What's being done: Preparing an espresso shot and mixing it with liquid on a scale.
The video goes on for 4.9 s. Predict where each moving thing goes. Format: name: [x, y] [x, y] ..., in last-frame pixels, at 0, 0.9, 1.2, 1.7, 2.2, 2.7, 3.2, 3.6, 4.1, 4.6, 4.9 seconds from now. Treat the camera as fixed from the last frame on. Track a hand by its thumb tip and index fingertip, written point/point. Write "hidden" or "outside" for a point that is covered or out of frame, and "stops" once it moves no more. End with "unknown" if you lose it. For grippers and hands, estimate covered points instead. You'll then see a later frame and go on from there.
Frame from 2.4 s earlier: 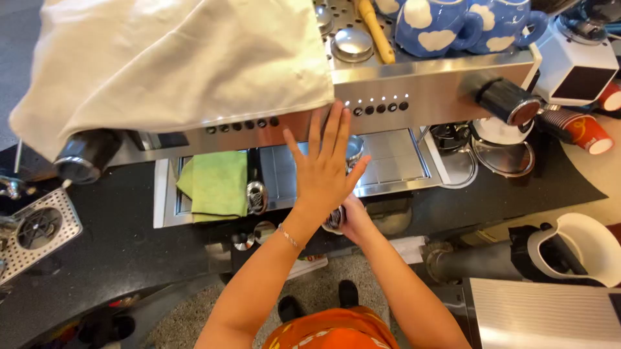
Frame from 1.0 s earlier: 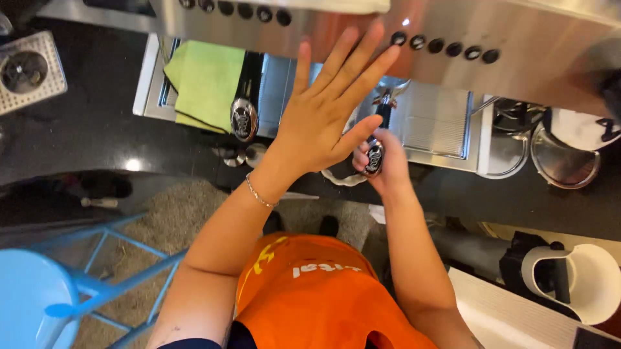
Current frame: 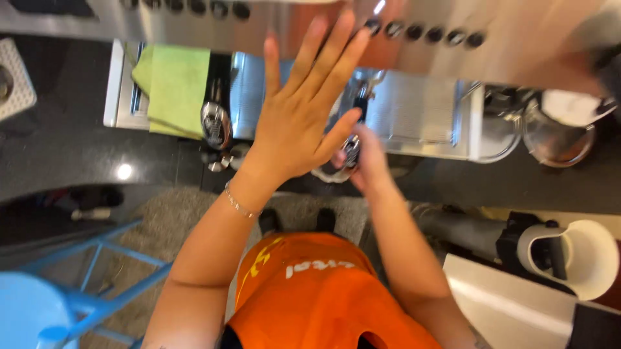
portafilter with black handle: [361, 105] [398, 121] [382, 127] [350, 104] [338, 123] [324, 127] [331, 134] [327, 163] [291, 213] [257, 217] [244, 222]
black cloth: hidden hidden hidden [231, 185] [230, 200] [237, 218] [236, 214] [235, 215] [237, 206] [227, 196] [230, 192]
left hand: [360, 112]/[356, 37] [343, 130]/[346, 57] [304, 225]/[299, 223] [225, 171]/[220, 171] [220, 185]/[216, 188] [214, 210]/[215, 209] [235, 209]/[250, 216] [237, 223]/[251, 219] [233, 211]/[251, 205] [231, 195]/[245, 193] [233, 193]/[244, 191]
right hand: [354, 123]/[341, 132] [391, 153]/[413, 149] [376, 158]/[378, 157] [343, 146]/[357, 137] [325, 154]/[340, 145] [310, 155]/[324, 147] [317, 169]/[328, 159] [319, 190]/[322, 187] [291, 239]/[292, 231] [274, 238]/[275, 223] [248, 249]/[247, 227]

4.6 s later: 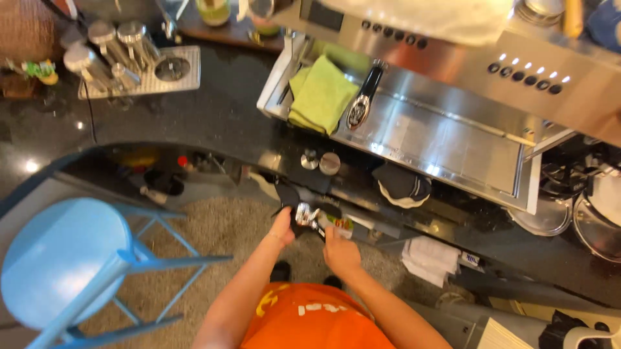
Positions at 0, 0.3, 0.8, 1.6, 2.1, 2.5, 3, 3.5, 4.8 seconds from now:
portafilter with black handle: [315, 223] [305, 223] [314, 220] [315, 212] [327, 209] [334, 209] [323, 219] [321, 221] [386, 237]
black cloth: [290, 202] [288, 202] [293, 208] [298, 200] [287, 204] [296, 224] [301, 218] [301, 198] [307, 206]
left hand: [294, 201]/[306, 204] [292, 203]/[300, 205] [296, 209]/[294, 212] [297, 190]/[303, 191] [263, 190]/[281, 183] [294, 217]/[312, 212] [309, 210]/[319, 218] [305, 213]/[305, 211] [319, 220]/[320, 224]
right hand: [326, 247]/[330, 233] [302, 249]/[305, 229] [309, 242]/[317, 229] [304, 230]/[311, 218] [317, 240]/[321, 230] [326, 237]/[326, 223] [323, 248]/[321, 235] [321, 251]/[322, 234] [366, 251]/[373, 242]

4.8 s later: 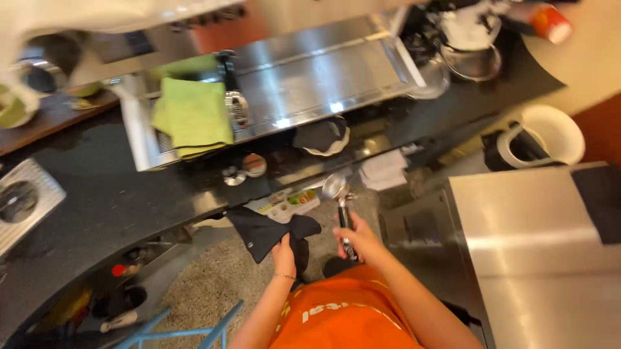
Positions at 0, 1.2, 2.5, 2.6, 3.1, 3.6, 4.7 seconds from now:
portafilter with black handle: [343, 210] [469, 118] [443, 91] stops
left hand: [285, 234]/[289, 236] [491, 39]/[485, 20] [483, 7]/outside [479, 8]/outside [477, 6]/outside [482, 11]/outside [482, 14]/outside
right hand: [335, 234]/[336, 222] [464, 132]/[460, 130] [447, 84]/[438, 99] [444, 85]/[436, 100] [442, 81]/[434, 96] [444, 89]/[436, 99] [449, 117]/[441, 120]

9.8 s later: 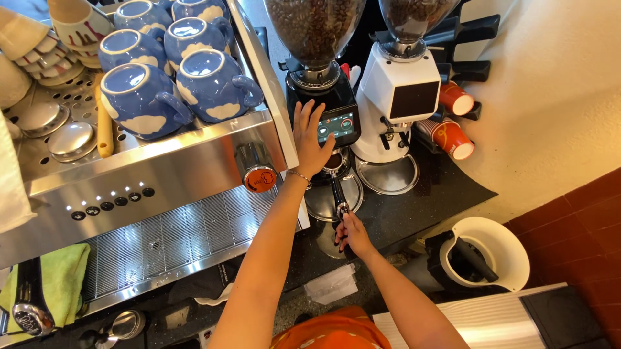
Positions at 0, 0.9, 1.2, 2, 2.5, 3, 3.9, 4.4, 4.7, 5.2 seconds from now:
right hand: [345, 214]/[338, 217] [346, 215]/[338, 215] [345, 215]/[338, 217] [345, 214]/[338, 215] [346, 214]/[340, 211] [345, 214]/[342, 209] [345, 214]/[341, 217] [345, 214]/[342, 216] [345, 214]/[341, 216] [345, 203]/[342, 205]

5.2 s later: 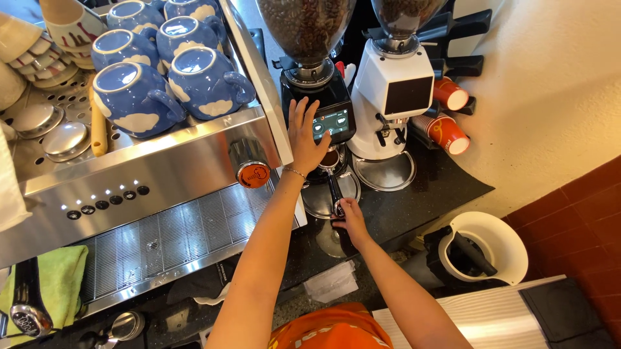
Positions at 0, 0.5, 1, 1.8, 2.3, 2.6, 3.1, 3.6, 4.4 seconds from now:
portafilter with black handle: [333, 181] [333, 181] [333, 180] [333, 182] [342, 190] [353, 209] [363, 220] stops
left hand: [327, 132]/[317, 102] [327, 133]/[317, 101] [327, 131]/[317, 100] [338, 192]/[339, 195] [355, 204]/[352, 213] [363, 235]/[362, 235] [368, 263]/[368, 259] [368, 266]/[369, 261] [369, 274]/[368, 272]
right hand: [342, 200]/[339, 202] [337, 197]/[337, 197] [337, 196]/[337, 196] [359, 209]/[353, 208] [375, 220]/[368, 216] [329, 235]/[328, 233] [312, 245]/[322, 243] [314, 248]/[327, 246] [315, 248]/[331, 252]

